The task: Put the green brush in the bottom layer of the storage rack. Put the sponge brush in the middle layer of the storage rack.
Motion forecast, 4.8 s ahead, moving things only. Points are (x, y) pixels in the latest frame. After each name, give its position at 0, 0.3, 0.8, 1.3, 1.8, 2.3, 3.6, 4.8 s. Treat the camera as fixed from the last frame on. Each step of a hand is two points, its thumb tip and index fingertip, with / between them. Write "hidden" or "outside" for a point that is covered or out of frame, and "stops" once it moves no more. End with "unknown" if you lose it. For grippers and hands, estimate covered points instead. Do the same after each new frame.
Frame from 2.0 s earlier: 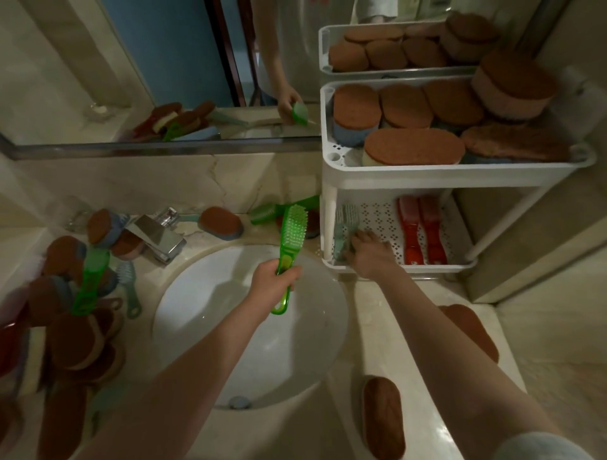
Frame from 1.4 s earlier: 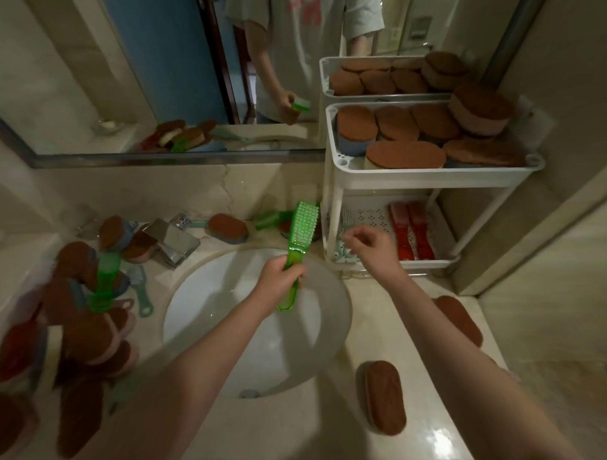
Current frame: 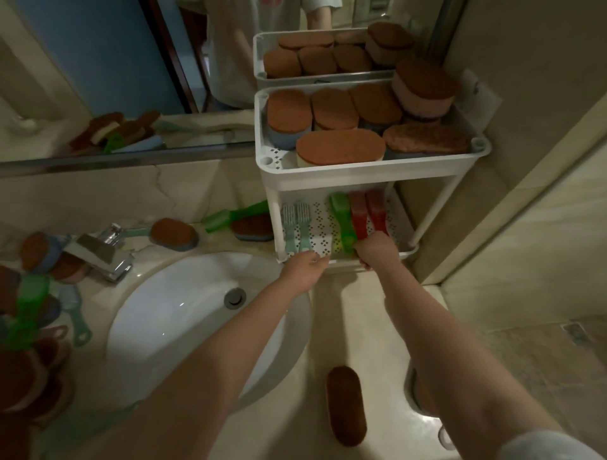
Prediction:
brown and pink oval sponge: (346, 405) (346, 405) (346, 405) (346, 405) (347, 407) (300, 303) (303, 35) (335, 94)
brown and pink oval sponge: (421, 311) (421, 311) (421, 311) (390, 302) (375, 304) (355, 281) (402, 34) (380, 79)
left hand: (327, 254)/(321, 263) (326, 255)/(322, 261) (325, 269)/(318, 254) (343, 347)/(342, 314) (329, 409)/(358, 370) (313, 323)/(289, 300) (319, 30)/(292, 35) (315, 81)/(298, 76)
right hand: (357, 247)/(358, 256) (360, 245)/(361, 246) (380, 243)/(390, 247) (388, 312)/(386, 286) (363, 306)/(380, 282) (343, 277)/(364, 262) (389, 46)/(420, 14) (374, 92)/(382, 72)

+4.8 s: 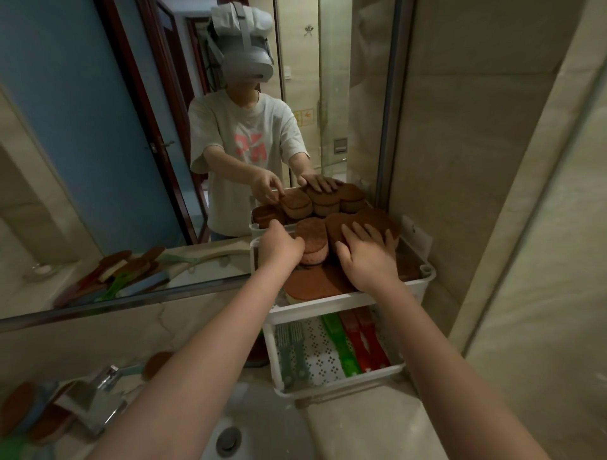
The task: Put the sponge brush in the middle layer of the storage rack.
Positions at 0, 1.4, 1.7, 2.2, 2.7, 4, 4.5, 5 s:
brown and blue oval sponge: outside outside outside outside outside (364, 455) (327, 416) (243, 408)
small pink brush: outside outside outside outside outside outside (375, 404) (317, 343)
left hand: (295, 235)/(282, 231) (337, 389)/(337, 386) (375, 428)/(371, 416) outside/(388, 426) (389, 458)/(378, 433) outside/(359, 441) (334, 436)/(323, 404) (253, 427)/(241, 400)
right hand: (339, 240)/(343, 223) (395, 401)/(397, 383) outside/(465, 452) (411, 458)/(442, 445) (436, 451)/(455, 452) outside (379, 424)/(375, 427) (323, 352)/(324, 352)

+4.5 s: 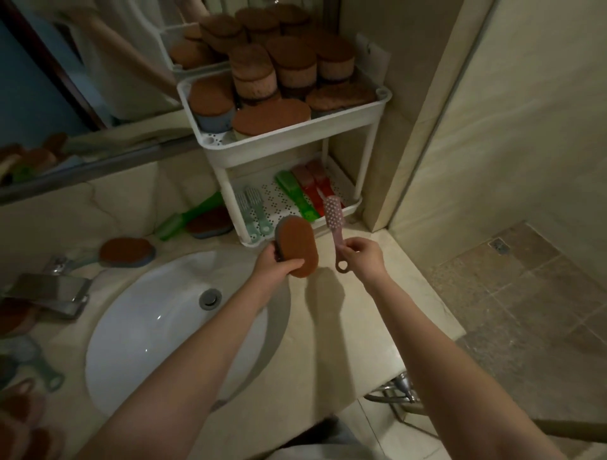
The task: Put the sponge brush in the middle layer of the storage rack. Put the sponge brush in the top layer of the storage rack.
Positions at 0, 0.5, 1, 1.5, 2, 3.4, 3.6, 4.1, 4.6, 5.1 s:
brown and blue oval sponge: (296, 246) (216, 255) (216, 256) (225, 251) (263, 155) (328, 90) (355, 83) stops
small pink brush: (337, 232) (278, 199) (274, 204) (275, 206) stops
left hand: (303, 262)/(291, 243) (230, 270)/(212, 254) (228, 270)/(213, 255) (227, 262)/(219, 245) (247, 170)/(231, 154) (285, 81)/(288, 92) (244, 80)/(253, 82) outside outside outside
right hand: (340, 248)/(337, 251) (284, 206)/(285, 207) (281, 210)/(279, 210) (250, 209)/(247, 205) (272, 116)/(270, 110) (333, 96)/(323, 57) (292, 99)/(281, 71) (58, 253)/(39, 235) outside outside

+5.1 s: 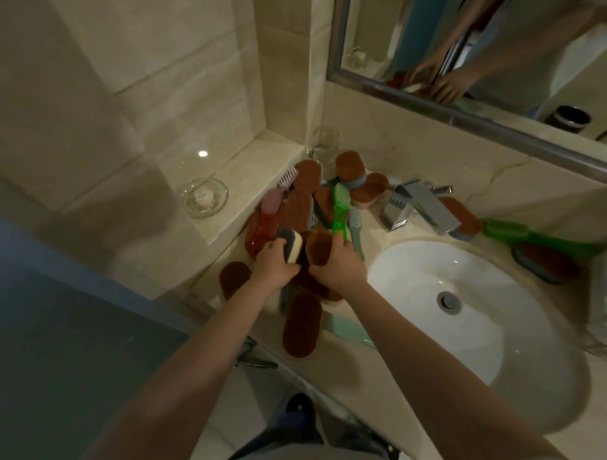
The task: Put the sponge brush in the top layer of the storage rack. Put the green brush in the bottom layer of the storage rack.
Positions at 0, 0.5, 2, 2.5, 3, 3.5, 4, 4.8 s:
brown and yellow oval sponge: (290, 247) (281, 235) outside outside outside outside outside outside
brown and pink oval sponge: (320, 250) (326, 249) outside outside outside outside stops
left hand: (299, 265)/(281, 240) (282, 244)/(269, 235) outside outside outside outside outside outside
right hand: (309, 266)/(334, 237) (326, 243)/(332, 237) outside outside outside outside outside outside

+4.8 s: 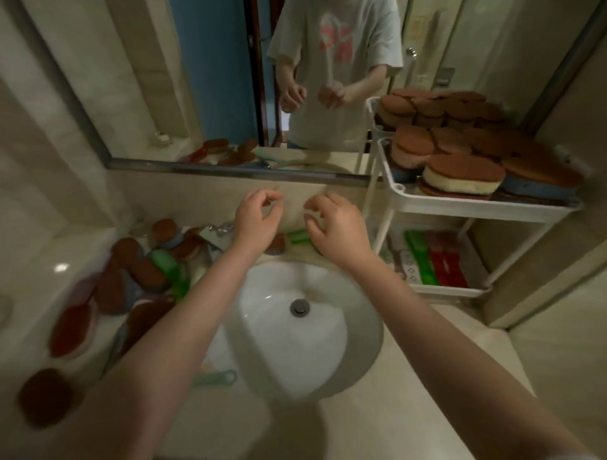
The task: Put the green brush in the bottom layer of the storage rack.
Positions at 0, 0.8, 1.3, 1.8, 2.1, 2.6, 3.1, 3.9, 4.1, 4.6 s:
bright green scrub brush: (173, 272) (173, 272) (174, 273) (145, 269) (153, 282) (128, 332) (185, 303) (338, 257) (344, 252) (340, 251)
small mint green brush: (212, 378) (212, 378) (212, 378) (212, 378) (212, 378) (201, 377) (240, 327) (420, 269) (421, 254) (414, 249)
left hand: (280, 201)/(279, 197) (98, 321)/(100, 321) (118, 298)/(123, 297) (158, 274)/(152, 289) (163, 284)/(168, 292) (140, 335)/(145, 334) (201, 307)/(196, 320) (350, 265)/(342, 276) (356, 259)/(351, 268) (355, 256)/(348, 263)
right hand: (309, 217)/(308, 207) (184, 292)/(198, 290) (168, 297)/(192, 293) (161, 301)/(175, 285) (179, 310)/(191, 295) (214, 390)/(224, 372) (260, 347)/(266, 344) (426, 299)/(430, 303) (436, 278)/(436, 277) (429, 270)/(423, 272)

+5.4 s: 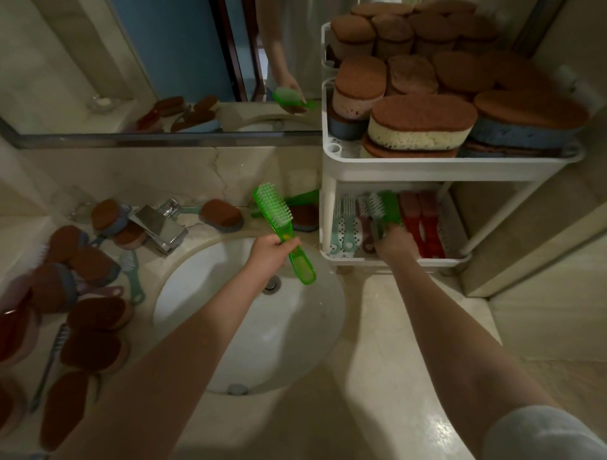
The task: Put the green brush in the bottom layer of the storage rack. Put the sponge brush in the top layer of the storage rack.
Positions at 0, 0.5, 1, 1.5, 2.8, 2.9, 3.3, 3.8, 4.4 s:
bright green scrub brush: (285, 233) (283, 232) (287, 229) (277, 234) (411, 256) (421, 252) (440, 216) (435, 216) (418, 225)
left hand: (298, 239)/(294, 248) (296, 238)/(292, 246) (299, 236)/(296, 246) (293, 239)/(287, 247) (346, 232)/(328, 219) (349, 226)/(329, 207) (343, 200)/(336, 209) (342, 204)/(336, 209) (269, 240)/(261, 236)
right hand: (376, 237)/(383, 240) (380, 232)/(388, 243) (379, 227)/(392, 247) (381, 232)/(388, 242) (412, 288)/(415, 294) (419, 283)/(419, 289) (447, 238)/(444, 239) (444, 244)/(442, 241) (299, 251)/(304, 261)

